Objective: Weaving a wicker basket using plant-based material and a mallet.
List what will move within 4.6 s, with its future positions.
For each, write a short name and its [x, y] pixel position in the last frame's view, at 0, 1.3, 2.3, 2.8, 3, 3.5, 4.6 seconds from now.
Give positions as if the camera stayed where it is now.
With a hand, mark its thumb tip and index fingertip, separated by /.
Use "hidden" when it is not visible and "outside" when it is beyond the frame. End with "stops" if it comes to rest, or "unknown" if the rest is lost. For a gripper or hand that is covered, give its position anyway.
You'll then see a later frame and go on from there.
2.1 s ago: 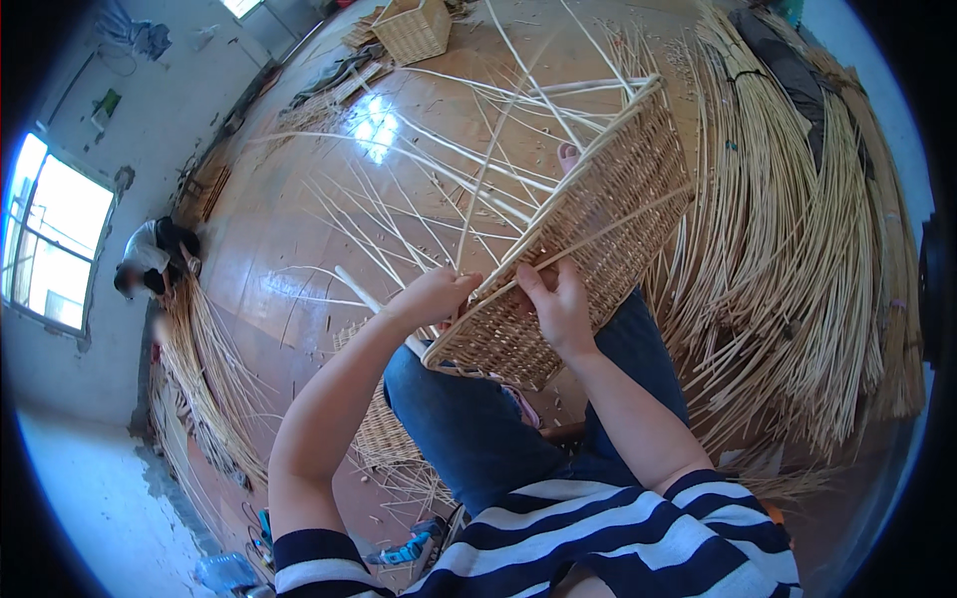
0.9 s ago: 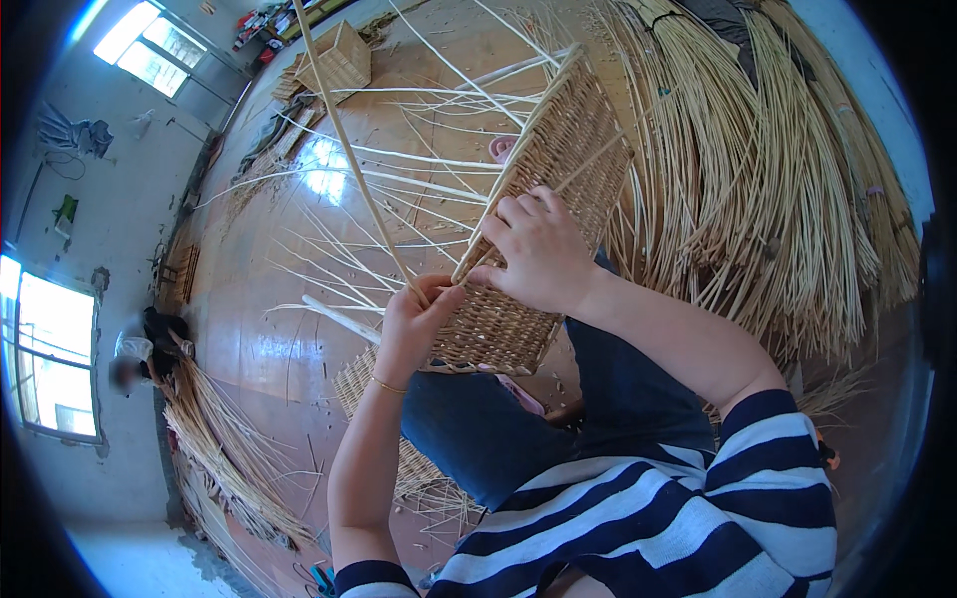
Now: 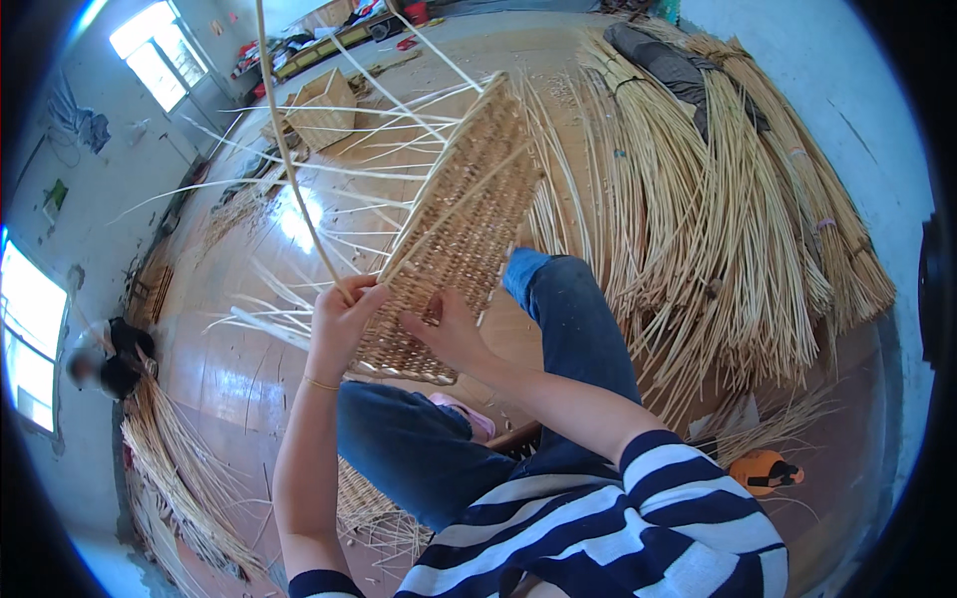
partly woven wicker basket panel: [449, 232] [481, 282] [476, 281] [478, 284] [479, 281] [471, 284] [488, 289]
wooden-handled metal awl: hidden hidden [640, 353] [636, 316] [496, 377] [485, 342] [482, 354]
long pale wicker rod: [284, 157] [304, 221] [315, 247] [417, 223] [476, 191] [490, 187] [587, 214]
left hand: [382, 291]/[381, 284] [418, 352]/[409, 354] [415, 345]/[410, 348] [440, 337]/[432, 336] [450, 336]/[442, 334] [454, 336]/[443, 336] [464, 351]/[460, 341]
right hand: [406, 320]/[431, 309] [717, 304]/[721, 305] [652, 349]/[642, 361] [638, 282]/[623, 305] [496, 349]/[495, 374] [479, 338]/[492, 355] [482, 351]/[481, 378]

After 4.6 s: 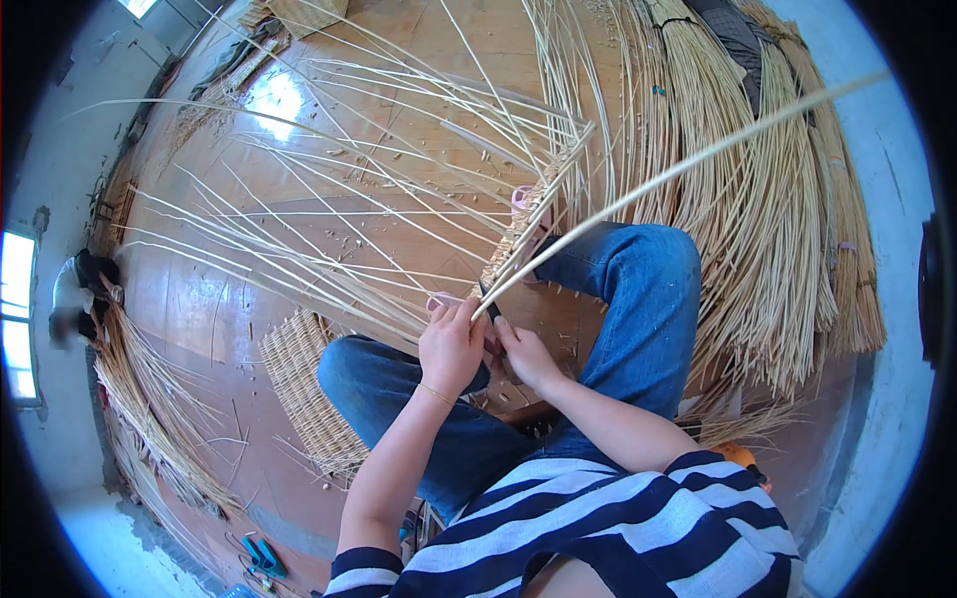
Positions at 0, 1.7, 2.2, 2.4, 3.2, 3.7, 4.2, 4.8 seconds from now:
partly woven wicker basket panel: [516, 242] [508, 257] [494, 250] [492, 242] [495, 242] [492, 258] [502, 260] [503, 259]
wooden-handled metal awl: [496, 318] [535, 356] [501, 316] [502, 299] [513, 291] [519, 337] [539, 331] [635, 365]
long pale wicker rod: [658, 179] [690, 278] [569, 164] [523, 159] [642, 169] [694, 249] [733, 310] [720, 293]
left hand: [478, 319]/[473, 304] [487, 342]/[481, 315] [455, 317]/[449, 301] [448, 312]/[441, 294] [465, 314]/[459, 297] [482, 335]/[474, 312] [493, 347]/[486, 321] [484, 342]/[481, 317]
right hand: [498, 316]/[492, 346] [542, 349]/[535, 373] [505, 316]/[508, 343] [503, 298]/[514, 322] [511, 300]/[514, 321] [518, 310]/[509, 335] [540, 302]/[535, 324] [625, 328]/[617, 352]

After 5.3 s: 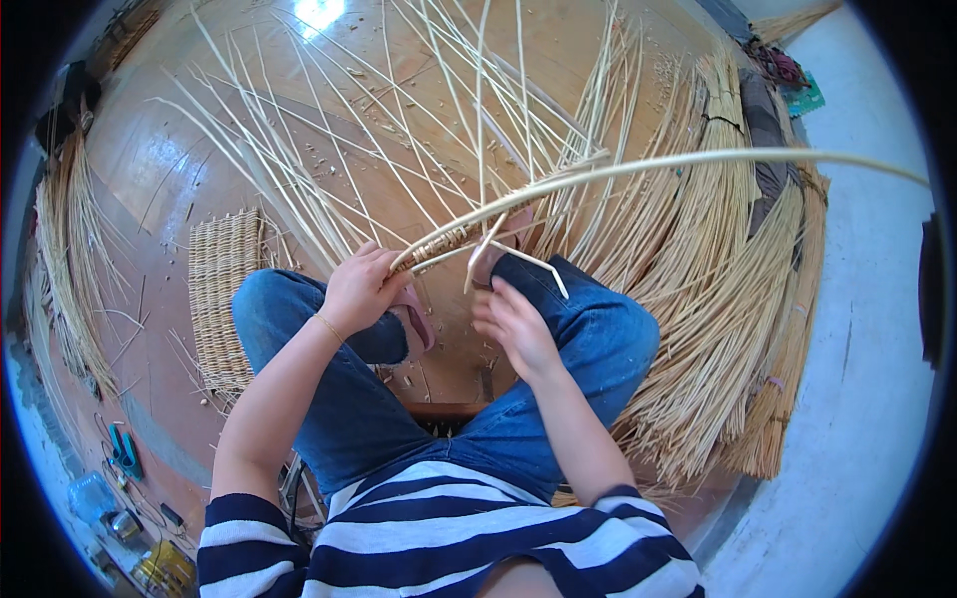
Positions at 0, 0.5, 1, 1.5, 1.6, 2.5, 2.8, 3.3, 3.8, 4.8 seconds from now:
partly woven wicker basket panel: [471, 232] [453, 224] [456, 234] [440, 250] [438, 249] [464, 253] [470, 256] [486, 256] [500, 254] [500, 252]
long pale wicker rod: [650, 164] [593, 93] [646, 184] [655, 245] [651, 239] [563, 258] [566, 252] [603, 251] [619, 208] [641, 281]
left hand: [407, 276]/[406, 262] [395, 257]/[394, 243] [415, 281]/[414, 270] [412, 292]/[406, 258] [408, 294]/[403, 253] [424, 305]/[423, 251] [399, 295]/[416, 260] [440, 300]/[425, 290] [449, 305]/[440, 284] [454, 288]/[440, 280]
right hand: [500, 297]/[486, 289] [479, 329]/[470, 310] [465, 181]/[463, 197] [353, 232]/[365, 230] [372, 224]/[374, 222] [457, 266]/[452, 284] [452, 266]/[442, 283] [446, 271]/[439, 284] [481, 271]/[505, 259] [476, 278]/[495, 269]

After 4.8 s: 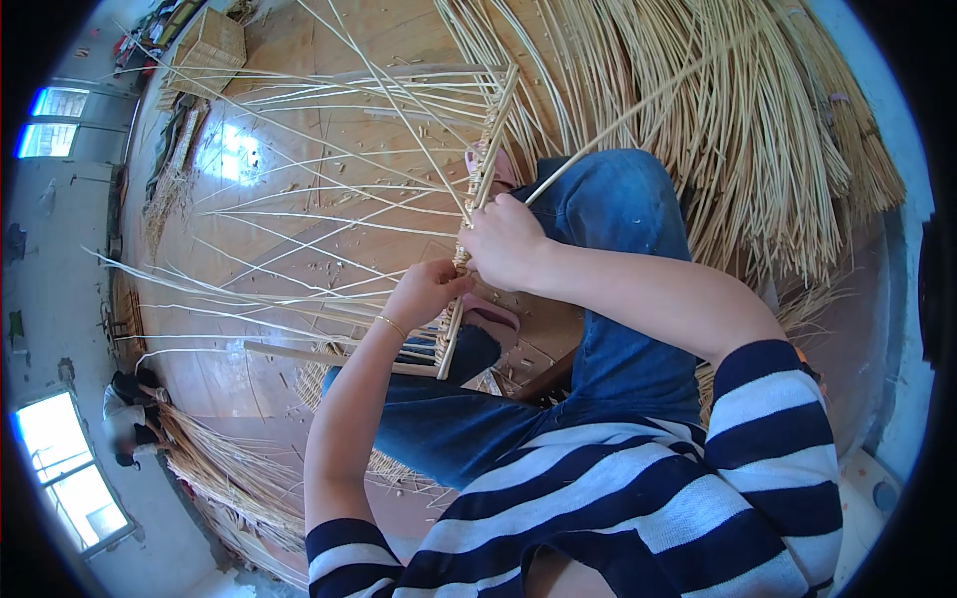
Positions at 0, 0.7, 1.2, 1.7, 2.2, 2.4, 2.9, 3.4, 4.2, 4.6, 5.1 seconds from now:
partly woven wicker basket panel: [474, 224] [465, 230] [470, 226] [460, 228] [462, 208] [459, 214] [457, 219] [467, 225] [470, 248] [474, 249] [476, 242]
wooden-handled metal awl: hidden hidden hidden hidden hidden hidden [682, 214] [649, 275] [541, 320] [533, 315] [519, 315]
long pale wicker rod: [613, 127] [580, 105] [254, 295] [271, 234] hidden hidden hidden hidden hidden hidden hidden
left hand: [468, 284]/[457, 285] [465, 279]/[457, 281] [460, 288]/[456, 278] [452, 275]/[411, 250] [433, 279]/[412, 281] [426, 285]/[409, 273] [429, 287]/[389, 253] [478, 287]/[428, 246] [515, 317]/[470, 266] [515, 313]/[469, 262] [508, 312]/[473, 255]
right hand: [471, 265]/[480, 243] [484, 227]/[490, 219] [424, 263]/[391, 253] [444, 261]/[414, 237] [431, 259]/[419, 249] [651, 180]/[638, 169] [680, 220]/[685, 231] [644, 282]/[630, 268] [559, 338]/[547, 314] [550, 334]/[540, 308] [538, 338]/[532, 320]

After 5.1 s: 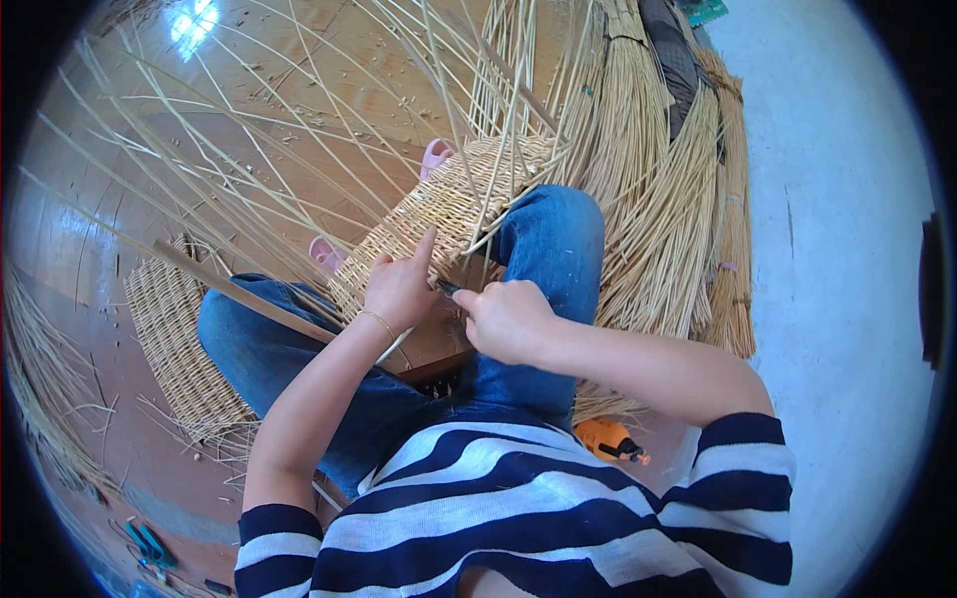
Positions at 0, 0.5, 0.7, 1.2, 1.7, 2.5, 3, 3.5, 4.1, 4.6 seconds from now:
wooden-handled metal awl: [461, 296] [470, 302] [468, 321] [430, 314] [423, 326] [457, 334] [457, 337] [453, 326] [467, 304] [508, 370]
left hand: [433, 293]/[431, 227] [433, 295]/[432, 233] [429, 294]/[433, 234] [414, 282]/[416, 218] [411, 292]/[419, 231] [424, 293]/[436, 238] [421, 295]/[432, 242] [425, 283]/[431, 249] [461, 280]/[438, 267] [468, 273]/[440, 263]
right hand: [474, 323]/[468, 306] [482, 335]/[475, 325] [456, 334]/[461, 318] [461, 302]/[477, 284] [451, 318]/[458, 284] [451, 285]/[462, 288] [447, 292]/[445, 258] [433, 273]/[437, 253] [470, 339]/[467, 335] [531, 400]/[520, 394]

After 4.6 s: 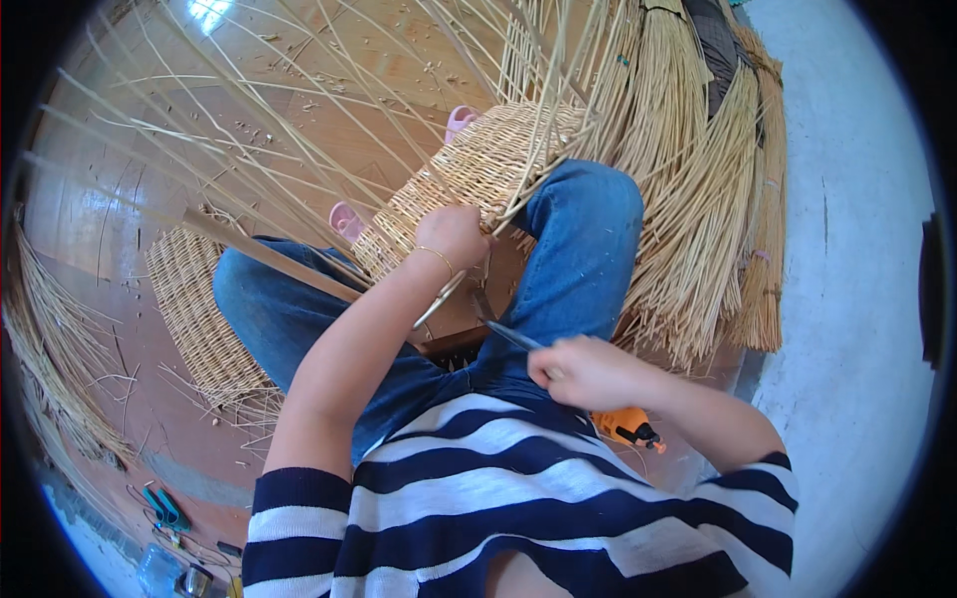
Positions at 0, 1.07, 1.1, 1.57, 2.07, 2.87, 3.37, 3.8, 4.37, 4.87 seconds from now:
partly woven wicker basket panel: [464, 182] [462, 189] [463, 188] [463, 185] [449, 186] [480, 179] [478, 180] [485, 179] [479, 176] [487, 180]
wooden-handled metal awl: [531, 348] [478, 288] [478, 289] [467, 282] [483, 309] [405, 305] [383, 296] [409, 305] [403, 313] [417, 315]
left hand: [496, 244]/[468, 232] [488, 246]/[467, 229] [486, 247]/[467, 229] [474, 252]/[466, 230] [475, 258]/[474, 233] [447, 257]/[437, 216] [440, 250]/[430, 210] [451, 257]/[439, 218] [454, 248]/[436, 221] [463, 246]/[440, 222]
right hand: [552, 381]/[542, 374] [498, 320]/[485, 291] [497, 319]/[484, 290] [481, 309]/[473, 290] [472, 334]/[475, 315] [469, 286]/[472, 278] [495, 250]/[484, 261] [476, 222]/[500, 172] [502, 225]/[471, 191] [492, 226]/[478, 188]

